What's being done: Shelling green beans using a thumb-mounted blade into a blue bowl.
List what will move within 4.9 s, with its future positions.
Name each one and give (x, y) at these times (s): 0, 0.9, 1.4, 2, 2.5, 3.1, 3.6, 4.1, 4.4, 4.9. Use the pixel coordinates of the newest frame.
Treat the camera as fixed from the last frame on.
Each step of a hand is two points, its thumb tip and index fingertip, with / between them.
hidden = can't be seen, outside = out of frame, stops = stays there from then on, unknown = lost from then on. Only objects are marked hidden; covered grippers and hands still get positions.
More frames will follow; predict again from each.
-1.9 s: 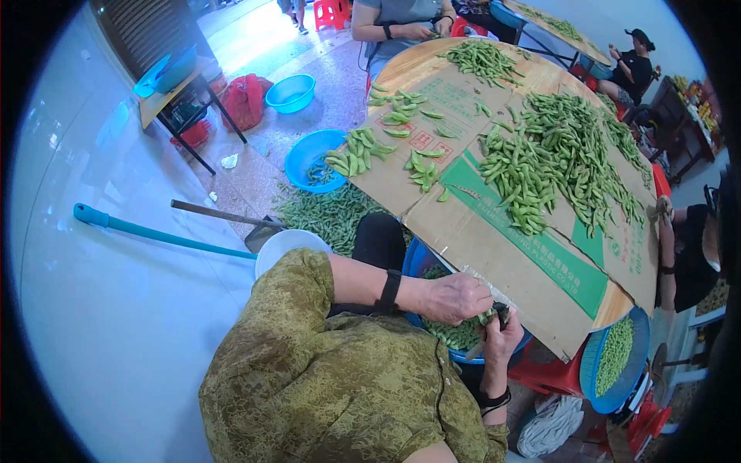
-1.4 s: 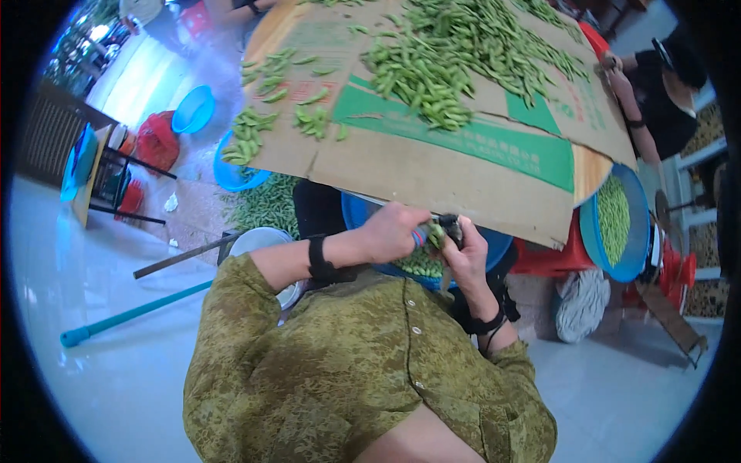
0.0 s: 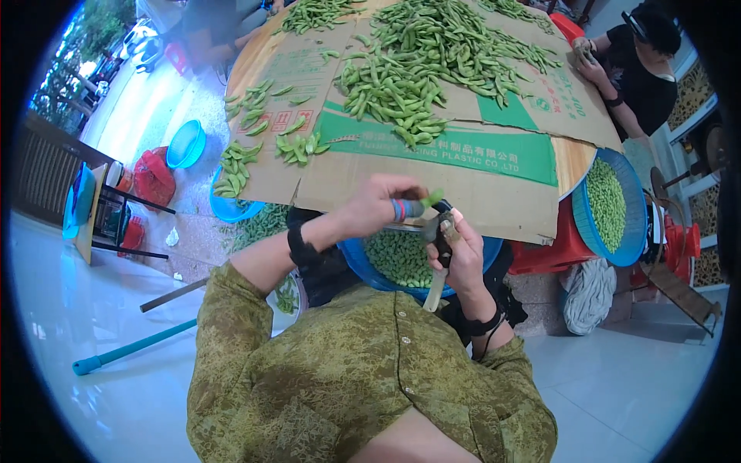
green bean pod: (432, 198) (425, 227) (424, 222) (427, 210) (418, 239) (421, 241) (423, 240) hidden hidden hidden
small bunch of green bean pods: (300, 147) (300, 147) (300, 147) (300, 147) (300, 147) (300, 147) (300, 147) (288, 137) (253, 144) (258, 151)
left hand: (417, 205)/(423, 200) (409, 225)/(417, 223) (399, 230)/(416, 213) (419, 212)/(424, 211) (407, 245)/(414, 240) (411, 248)/(415, 251) (410, 245)/(413, 243) (329, 157)/(333, 141) (279, 135)/(285, 126) (352, 114)/(361, 105)
right hand: (448, 223)/(436, 203) (437, 236)/(422, 220) (437, 229)/(420, 214) (441, 223)/(429, 221) (423, 241)/(430, 230) (423, 250)/(428, 234) (420, 249)/(428, 234) (424, 250)/(433, 245) (436, 247)/(439, 241) (438, 241)/(429, 228)

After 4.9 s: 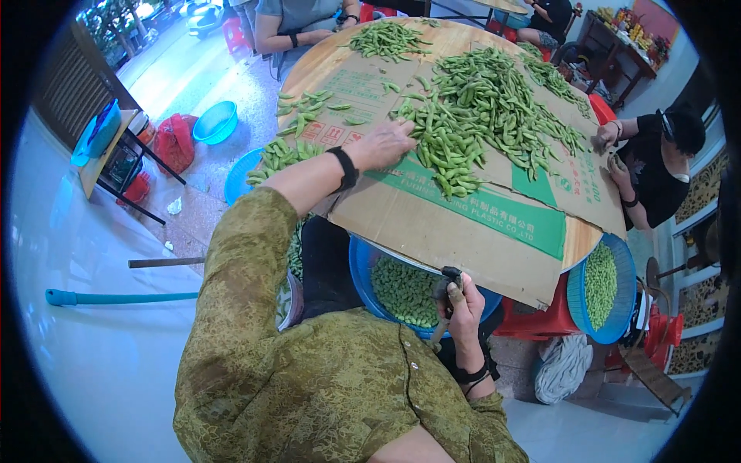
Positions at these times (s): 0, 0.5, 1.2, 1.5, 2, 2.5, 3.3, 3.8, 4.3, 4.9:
green bean pod: (408, 126) (452, 249) (448, 261) (447, 265) (446, 263) (452, 260) (443, 265) (443, 270) (440, 277) (440, 281)
left hand: (399, 149)/(409, 144) (443, 249)/(444, 246) (431, 263)/(435, 263) (430, 265)/(432, 266) (420, 263)/(443, 254) (437, 268)/(444, 255) (432, 271)/(435, 266) (431, 266)/(437, 269) (431, 268)/(435, 273) (431, 282)/(433, 284)
right hand: (451, 284)/(445, 272) (457, 267)/(446, 251) (452, 277)/(442, 255) (452, 278)/(440, 262) (452, 271)/(446, 269) (452, 271)/(444, 256) (448, 276)/(443, 255) (443, 281)/(440, 261) (449, 278)/(443, 272) (444, 285)/(443, 278)

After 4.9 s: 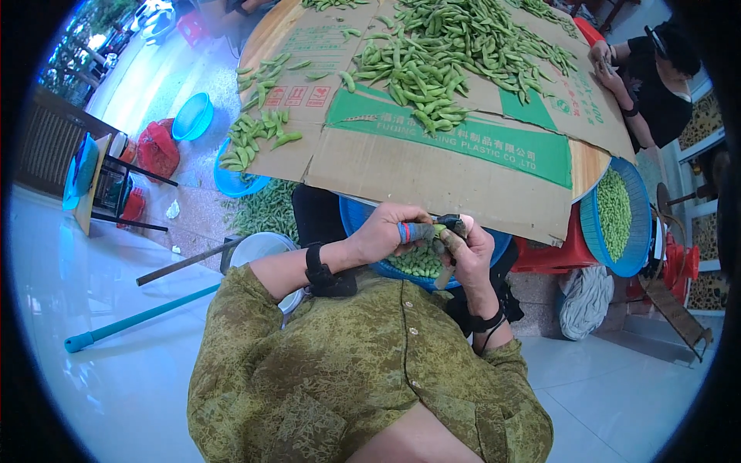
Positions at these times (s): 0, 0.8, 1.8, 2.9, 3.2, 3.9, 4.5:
small knife with black-wrapped blade and pale handle: (448, 255) (443, 256) (446, 253) (448, 274) (444, 275) (440, 276) (448, 272)
green bean pod: (439, 229) (434, 237) (426, 242) (439, 252) (439, 251) (429, 246) (413, 245)
left hand: (428, 231)/(431, 233) (430, 225)/(433, 240) (419, 239)/(426, 230) (408, 256)/(435, 239) (410, 256)/(434, 240) (399, 253)/(416, 239) (394, 249)/(407, 234)
right hand: (444, 232)/(441, 225) (444, 234)/(442, 231) (433, 242)/(434, 241) (442, 240)/(433, 242) (442, 237)/(429, 241) (434, 240)/(427, 248) (437, 236)/(432, 241)

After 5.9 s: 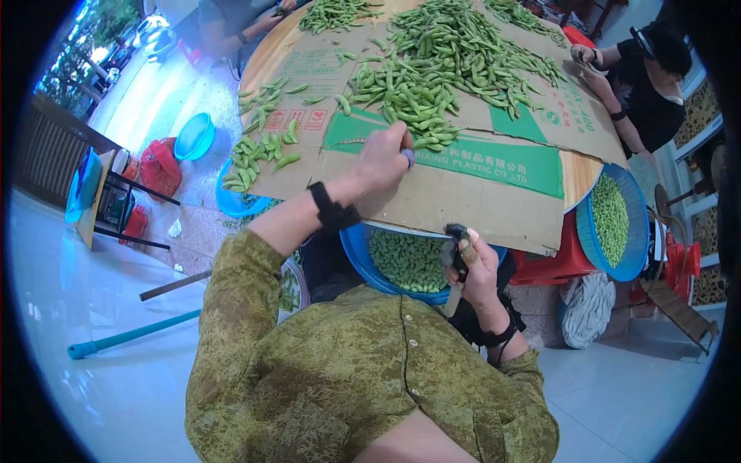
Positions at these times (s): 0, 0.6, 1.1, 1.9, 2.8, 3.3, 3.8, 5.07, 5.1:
small knife with black-wrapped blade and pale handle: (459, 271) (444, 265) (440, 264) (443, 252) (454, 243) (442, 247) (440, 266) stops
green bean pod: (399, 125) (439, 212) (435, 215) (430, 238) (324, 173) stops
green bean pod: hidden hidden hidden hidden (348, 90) (425, 182) (435, 209) (427, 213) (426, 212)
left hand: (407, 152)/(405, 146) (428, 220)/(430, 213) (426, 221)/(431, 216) (422, 231)/(427, 232) (337, 105)/(349, 97) (414, 185)/(415, 192) (421, 210)/(423, 216) (407, 221)/(425, 205) (402, 221)/(424, 205)
right hand: (464, 242)/(448, 232) (446, 230)/(437, 205) (440, 229)/(433, 206) (432, 254)/(432, 227) (448, 223)/(444, 211) (443, 212)/(433, 191) (441, 226)/(429, 202) (439, 227)/(428, 216) (437, 227)/(428, 219)

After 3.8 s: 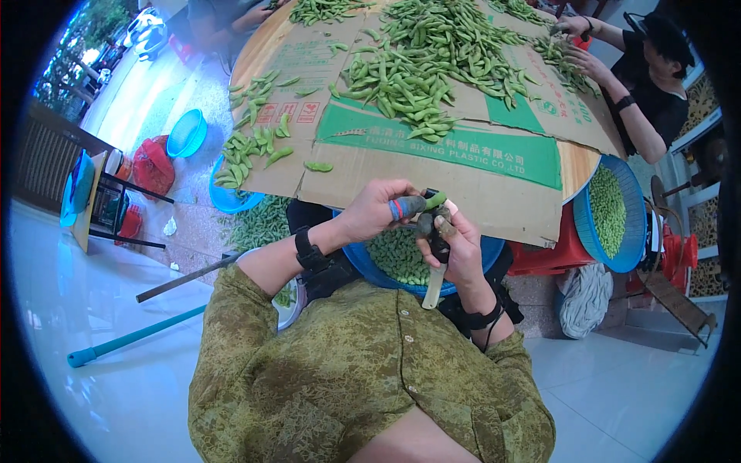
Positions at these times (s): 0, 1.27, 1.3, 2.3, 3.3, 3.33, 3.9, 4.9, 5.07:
small knife with black-wrapped blade and pale handle: (439, 259) (438, 264) (437, 263) (443, 230) (446, 248) (452, 247) (439, 232) (438, 265) (433, 264)
green bean pod: (433, 201) (424, 206) (424, 205) (425, 214) (420, 250) (423, 249) (402, 235) (320, 180) (320, 180)
left hand: (419, 203)/(420, 208) (404, 214)/(422, 198) (399, 214)/(421, 197) (406, 230)/(415, 218) (396, 258)/(412, 246) (396, 258)/(413, 245) (390, 238)/(396, 222) (406, 241)/(413, 222) (413, 243)/(415, 220)
right hand: (439, 219)/(426, 194) (436, 220)/(426, 209) (435, 220)/(425, 212) (426, 222)/(437, 208) (436, 247)/(443, 239) (439, 247)/(445, 239) (426, 232)/(428, 224) (468, 214)/(428, 210) (470, 219)/(425, 207)

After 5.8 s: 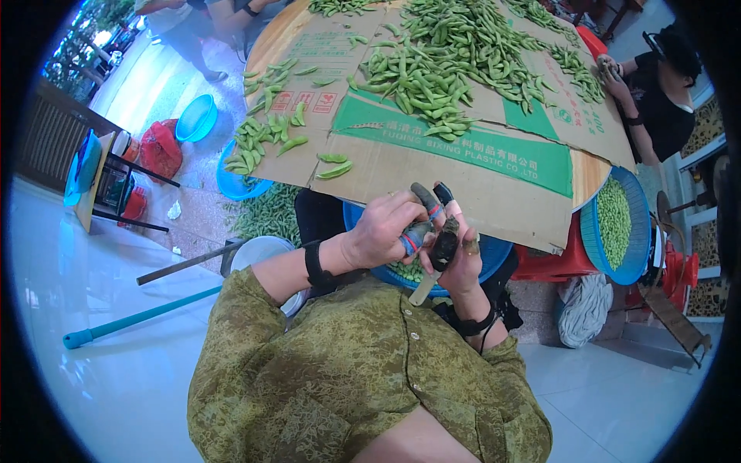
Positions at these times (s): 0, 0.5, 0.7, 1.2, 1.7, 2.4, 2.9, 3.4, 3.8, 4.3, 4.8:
small knife with black-wrapped blade and pale handle: (438, 259) (439, 254) (438, 254) (442, 270) (425, 271) (447, 260) (445, 264) (444, 265) (446, 271) (448, 268) (457, 231)
green bean pod: hidden hidden hidden hidden (367, 73) (446, 200) (444, 206) (443, 210) stops
left hand: (420, 235)/(423, 217) (431, 231)/(426, 220) (431, 229)/(427, 222) (409, 198)/(410, 187) (368, 90)/(373, 86) (429, 209)/(431, 204) (424, 213)/(430, 210) (423, 216)/(426, 210) (422, 213)/(424, 214) (416, 218)/(435, 206) (424, 224)/(431, 216)
right hand: (479, 226)/(438, 186) (479, 224)/(439, 203) (476, 216)/(436, 186) (461, 220)/(431, 238) (437, 228)/(412, 241) (461, 218)/(442, 194) (456, 222)/(438, 198) (455, 224)/(438, 204) (459, 227)/(434, 211) (457, 219)/(438, 206) (440, 224)/(448, 211)

